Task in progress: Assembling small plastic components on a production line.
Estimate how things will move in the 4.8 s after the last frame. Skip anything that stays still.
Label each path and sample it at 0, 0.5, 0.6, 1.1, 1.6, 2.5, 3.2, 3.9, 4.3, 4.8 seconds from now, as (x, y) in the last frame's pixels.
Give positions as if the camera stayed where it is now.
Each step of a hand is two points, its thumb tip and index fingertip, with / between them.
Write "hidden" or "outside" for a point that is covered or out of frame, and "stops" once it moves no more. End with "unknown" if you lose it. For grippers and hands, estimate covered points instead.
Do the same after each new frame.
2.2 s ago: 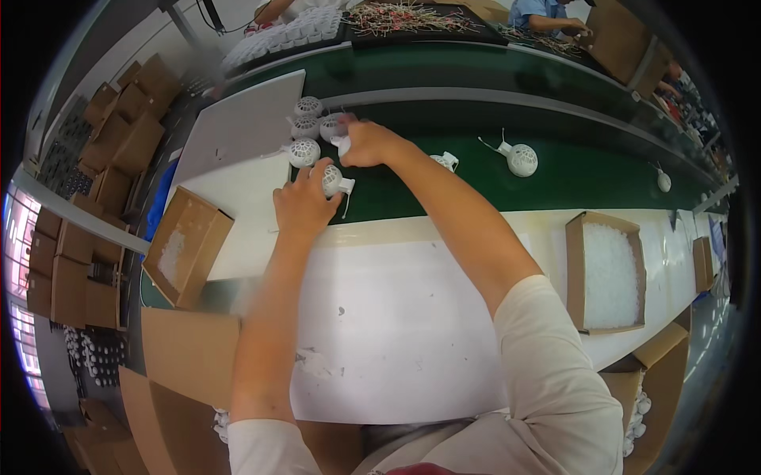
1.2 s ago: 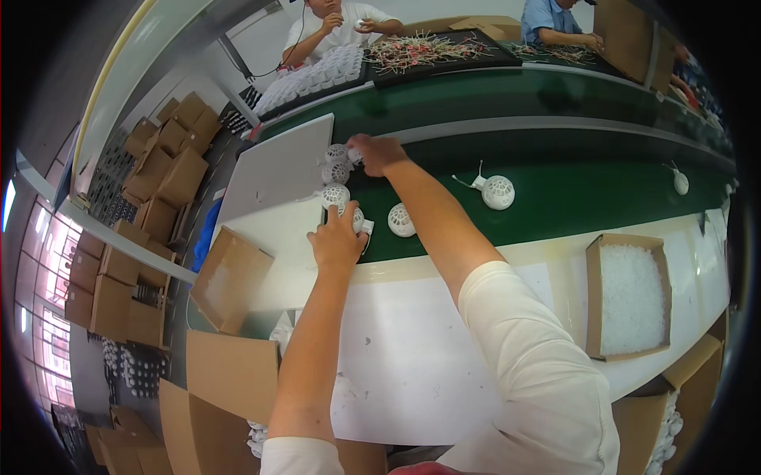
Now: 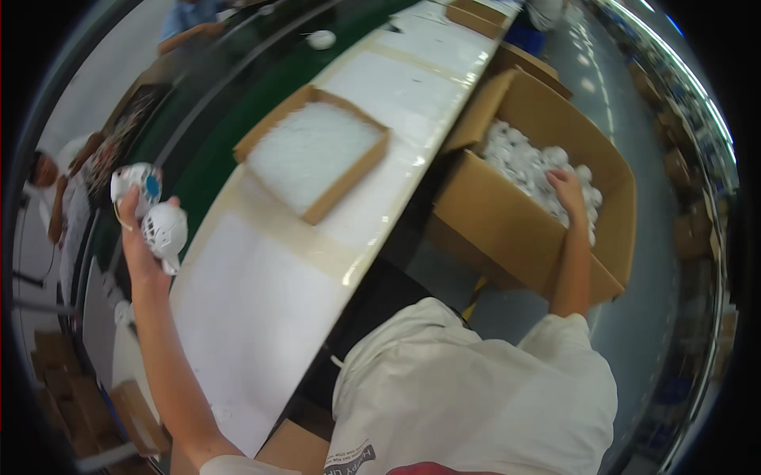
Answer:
white round plastic housing with wires: (98, 285) (98, 285) (98, 285) (98, 285) (102, 287) (281, 32) hidden hidden hidden hidden
white round plastic housing with wires: (106, 297) (106, 297) (106, 297) (106, 297) (117, 291) (310, 71) hidden hidden hidden hidden
white round plastic housing with wires: hidden (114, 324) (114, 324) (118, 315) (118, 302) (121, 298) (453, 56) hidden hidden hidden
white round plastic housing with wires: (124, 313) (124, 313) (124, 313) (133, 333) (120, 313) (134, 320) (455, 118) hidden hidden hidden
white round plastic housing with wires: (129, 287) (129, 287) (129, 287) (129, 287) (129, 287) (129, 287) (129, 287) (129, 287) (126, 308) (152, 314)
left hand: (132, 187)/(139, 173) (535, 159)/(537, 138) (511, 185)/(519, 174) (128, 317)/(111, 310) (142, 309)/(131, 295) (127, 298)/(118, 291) (463, 60)/(438, 47) (162, 233)/(169, 212) (135, 315)/(118, 303) (135, 315)/(130, 300)
right hand: (547, 174)/(546, 172) (577, 167)/(569, 160) (578, 166)/(567, 160) (194, 201)/(176, 202) (107, 297)/(100, 281) (318, 41)/(300, 4) (548, 174)/(552, 159) (522, 161)/(522, 145) (330, 146)/(320, 137) (334, 153)/(316, 138)

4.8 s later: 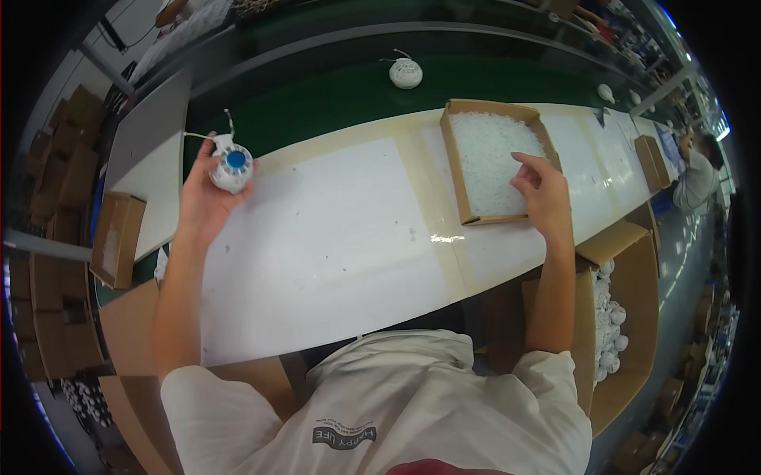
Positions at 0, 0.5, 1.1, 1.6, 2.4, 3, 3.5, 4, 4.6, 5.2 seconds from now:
white round plastic housing with wires: (232, 167) (271, 284) (259, 309) (265, 317) (278, 345) (282, 354) (266, 324) (263, 315) (268, 316) (269, 315)
left hand: (214, 154)/(216, 134) (281, 272)/(280, 249) (271, 305)/(268, 287) (290, 324)/(282, 288) (260, 320)/(298, 288) (257, 318)/(309, 296) (248, 307)/(265, 267) (271, 315)/(270, 283) (279, 318)/(275, 285) (287, 318)/(279, 285)
right hand: (515, 185)/(512, 161) (520, 167)/(518, 144) (327, 281)/(313, 263) (294, 305)/(284, 280) (296, 315)/(272, 280) (296, 313)/(267, 280) (495, 163)/(496, 152) (484, 154)/(482, 142) (489, 149)/(491, 143) (300, 304)/(294, 292)

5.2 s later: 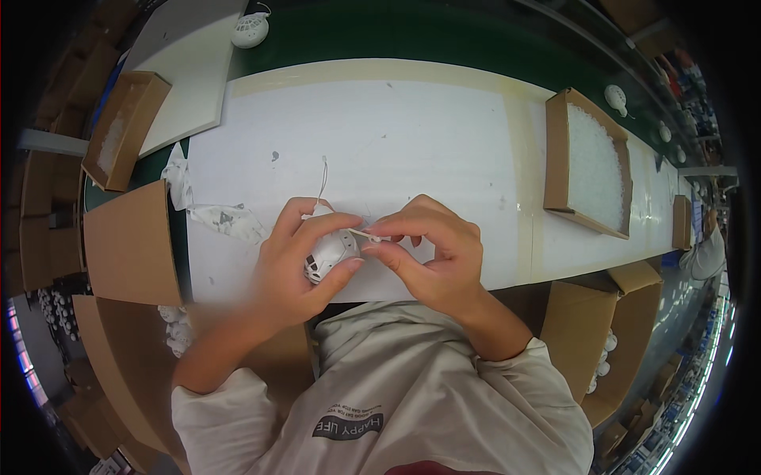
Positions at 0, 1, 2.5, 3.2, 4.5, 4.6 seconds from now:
white round plastic housing with wires: (329, 254) (347, 285) (253, 295) hidden hidden hidden
white round plastic housing with wires: (250, 30) (250, 30) (250, 30) (244, 28) (316, 289) (314, 293)
left hand: (347, 261)/(351, 218) (376, 299)/(362, 207) (264, 306)/(251, 230) (239, 33)/(240, 10) (324, 283)/(335, 228) (325, 294)/(336, 232)
right hand: (374, 248)/(378, 231) (377, 254)/(380, 243) (413, 286)/(406, 229) (563, 151)/(560, 147) (376, 238)/(369, 226) (364, 247)/(359, 234)

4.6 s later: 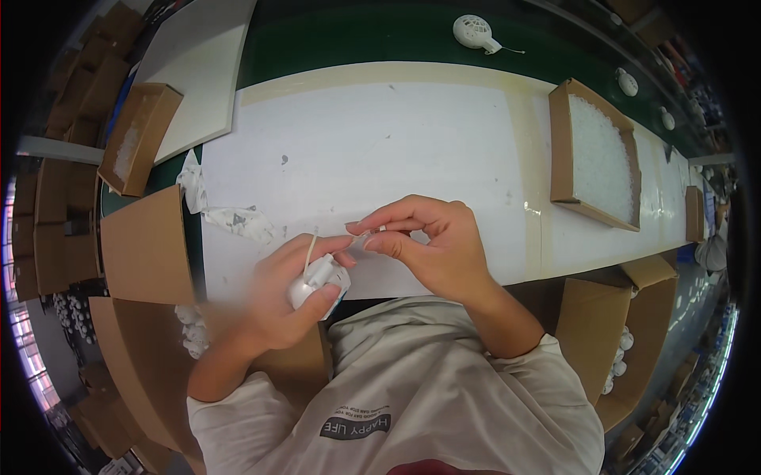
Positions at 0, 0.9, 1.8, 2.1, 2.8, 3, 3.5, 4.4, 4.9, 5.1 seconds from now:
white round plastic housing with wires: (320, 289) (343, 315) (337, 263) (328, 253) (327, 251) (324, 252) (324, 252) (326, 260) stops
left hand: (331, 290)/(342, 230) (329, 272)/(365, 236) (358, 281)/(368, 240) (350, 270)/(355, 233) (348, 264)/(352, 228) (345, 261)/(348, 227) (345, 257)/(361, 228) (350, 268)/(348, 228) stops
right hand: (369, 244)/(363, 230) (365, 271)/(373, 265) (582, 151)/(582, 146) (576, 158)/(574, 154) (572, 158)/(574, 152) (592, 152)/(594, 150) (391, 262)/(390, 247) (379, 250)/(369, 235) (382, 247)/(366, 230) (383, 245)/(368, 226)

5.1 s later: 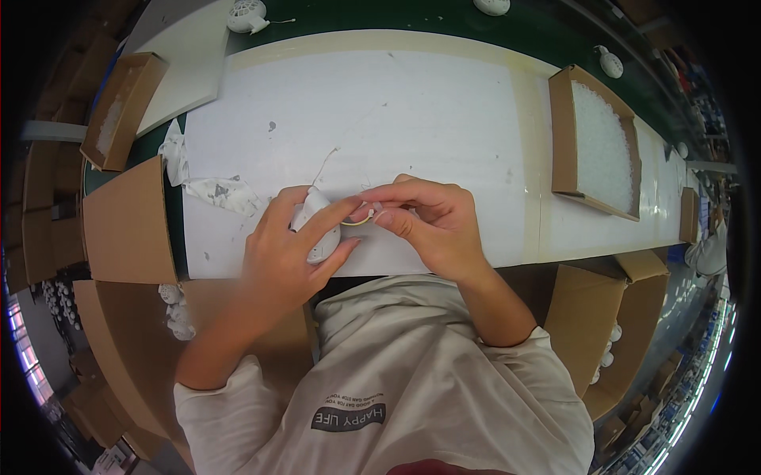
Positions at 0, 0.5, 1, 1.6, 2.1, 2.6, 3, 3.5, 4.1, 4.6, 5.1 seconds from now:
white round plastic housing with wires: (316, 233) (314, 229) (312, 228) (313, 229) (341, 249) (346, 273) (361, 274) hidden hidden hidden hidden
white round plastic housing with wires: (247, 15) (247, 15) (247, 15) (247, 15) (247, 15) (247, 15) (247, 15) (247, 15) (255, 13) (300, 209) (296, 252)
left hand: (340, 242)/(343, 199) (340, 236)/(353, 194) (336, 232)/(355, 195) (336, 232)/(359, 192) (370, 262)/(345, 179) (374, 294)/(361, 200) (366, 284)/(360, 198) (132, 289)/(114, 238) (250, 26)/(265, 7) (288, 185)/(289, 168) (296, 258)/(304, 219)
right hand: (377, 217)/(362, 196) (375, 241)/(365, 223) (382, 231)/(378, 212) (376, 243)/(371, 228) (360, 221)/(356, 203) (376, 235)/(375, 223) (383, 245)/(382, 228) (577, 140)/(576, 131) (568, 139)/(568, 135) (586, 138)/(584, 131) (576, 138)/(579, 137)

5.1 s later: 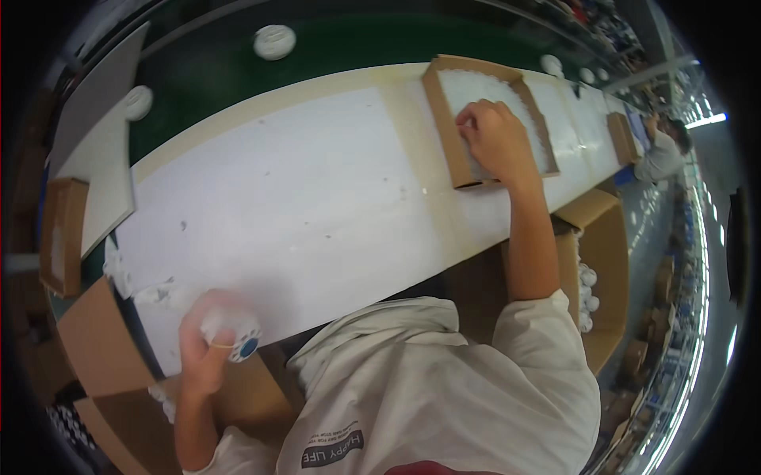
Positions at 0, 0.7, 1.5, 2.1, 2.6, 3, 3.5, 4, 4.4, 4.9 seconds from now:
white round plastic housing with wires: (233, 331) (237, 358) (251, 349) (276, 373) (271, 379) (293, 348) (264, 331) (258, 329) stops
left hand: (237, 335)/(236, 297) (220, 357)/(247, 310) (259, 363)/(269, 298) (245, 354)/(303, 310) (236, 321)/(307, 345) (303, 356)/(316, 323) (270, 336)/(278, 309) (260, 336)/(261, 314) (262, 331)/(265, 310) (252, 327)/(256, 303)
right hand: (472, 125)/(475, 123) (280, 298)/(267, 288) (277, 312)/(263, 301) (280, 336)/(274, 331) (289, 324)/(281, 325) (377, 227)/(355, 180) (499, 118)/(500, 113) (470, 120)/(469, 105) (481, 122)/(484, 117) (472, 136)/(470, 120)

